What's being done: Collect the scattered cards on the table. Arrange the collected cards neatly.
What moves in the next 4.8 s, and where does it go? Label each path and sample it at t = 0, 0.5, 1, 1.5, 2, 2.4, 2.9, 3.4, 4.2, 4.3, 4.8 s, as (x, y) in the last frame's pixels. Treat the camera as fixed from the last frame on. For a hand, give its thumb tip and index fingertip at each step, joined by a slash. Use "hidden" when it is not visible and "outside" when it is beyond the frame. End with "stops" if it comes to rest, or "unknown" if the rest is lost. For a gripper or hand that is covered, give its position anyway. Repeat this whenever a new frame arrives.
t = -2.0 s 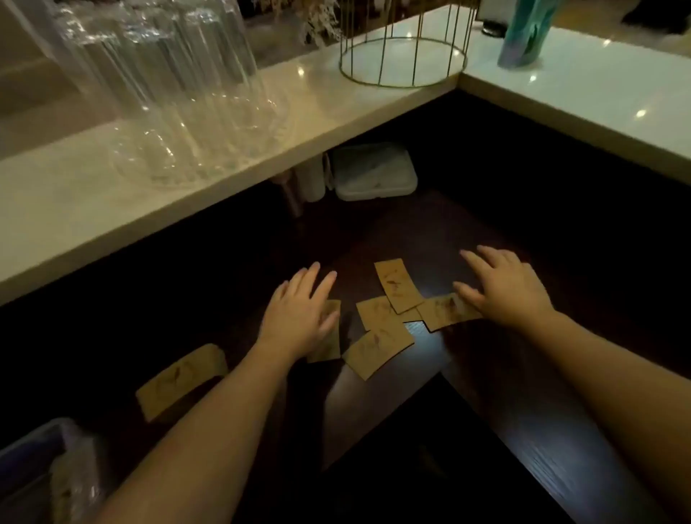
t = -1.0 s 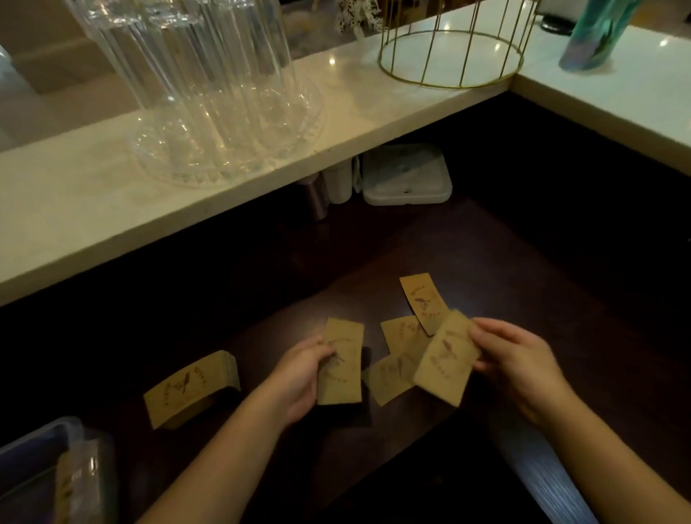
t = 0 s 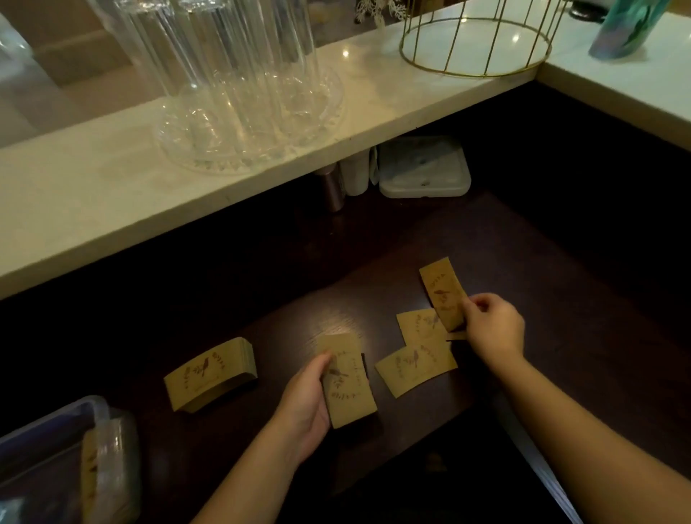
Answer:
brown printed card: (445, 293) (353, 366) (346, 379) hidden hidden hidden hidden hidden hidden hidden hidden
brown printed card: (416, 365) (416, 365) (412, 362) (390, 376) (356, 391) (350, 381) hidden hidden hidden hidden hidden
brown printed card: (425, 326) (425, 326) (425, 326) (425, 326) (426, 325) (431, 320) (374, 405) (293, 438) hidden hidden hidden
left hand: (331, 354)/(350, 355) (351, 347)/(360, 344) (339, 360)/(346, 357) (350, 343)/(386, 358) (354, 367)/(361, 360) (335, 350)/(361, 356) (373, 357)/(393, 360) (325, 431)/(321, 389) (177, 380)/(137, 374) (180, 379)/(148, 372) (188, 377)/(177, 373)
right hand: (464, 298)/(465, 304) (365, 383)/(376, 395) (401, 372)/(451, 349) (391, 332)/(387, 321) (440, 323)/(448, 298) (456, 311)/(449, 299) (363, 350)/(355, 334) (321, 401)/(308, 382) (210, 350)/(226, 322) (212, 350)/(228, 323) (210, 381)/(228, 351)

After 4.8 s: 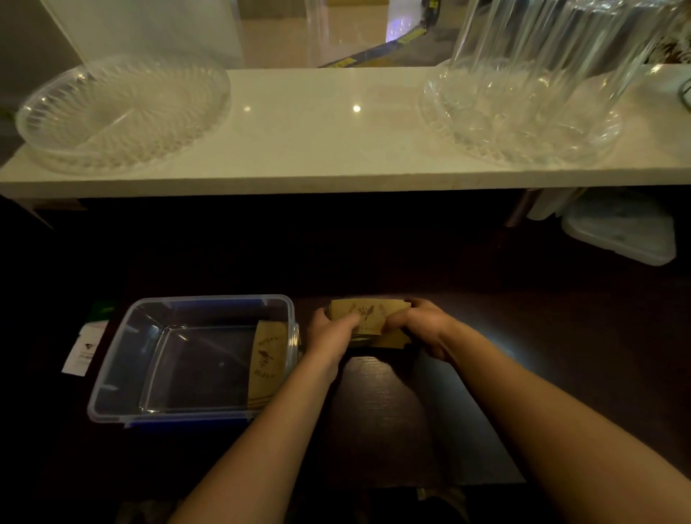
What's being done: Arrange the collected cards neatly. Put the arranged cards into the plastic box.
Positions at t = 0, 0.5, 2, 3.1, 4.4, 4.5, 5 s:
thick stack of brown cards: (369, 322) (382, 350) (398, 357) (390, 358) (375, 348) (365, 351) (271, 365)
left hand: (357, 317)/(343, 308) (369, 371)/(354, 324) (376, 389)/(371, 339) (375, 388)/(354, 325) (363, 390)/(358, 367) (355, 396)/(347, 372) (263, 365)/(273, 348)
right hand: (380, 330)/(387, 310) (398, 377)/(406, 325) (412, 381)/(426, 314) (417, 385)/(420, 325) (377, 360)/(386, 307) (370, 360)/(384, 297) (276, 372)/(291, 291)

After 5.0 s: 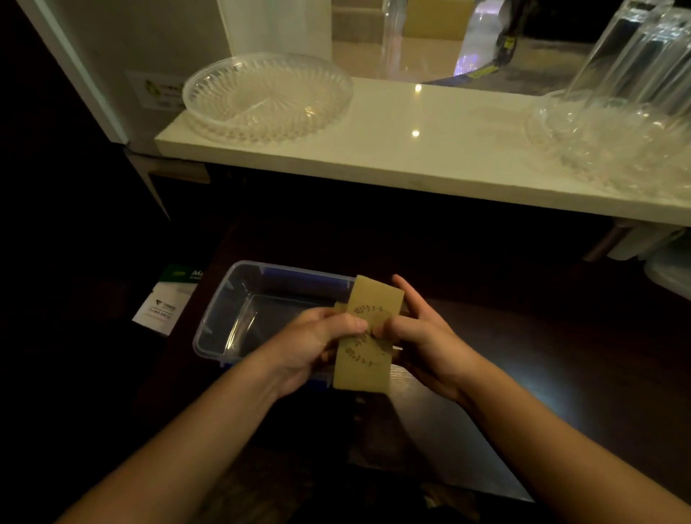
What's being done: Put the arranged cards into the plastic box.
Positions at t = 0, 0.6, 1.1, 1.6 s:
thick stack of brown cards: (367, 334) (292, 323) (292, 322) (306, 328)
left hand: (370, 328)/(371, 319) (297, 311)/(290, 315) (296, 311)/(296, 316) (307, 315)/(304, 320)
right hand: (376, 338)/(388, 273) (371, 319)/(385, 302) (367, 334)/(369, 321) (366, 334)/(369, 324)

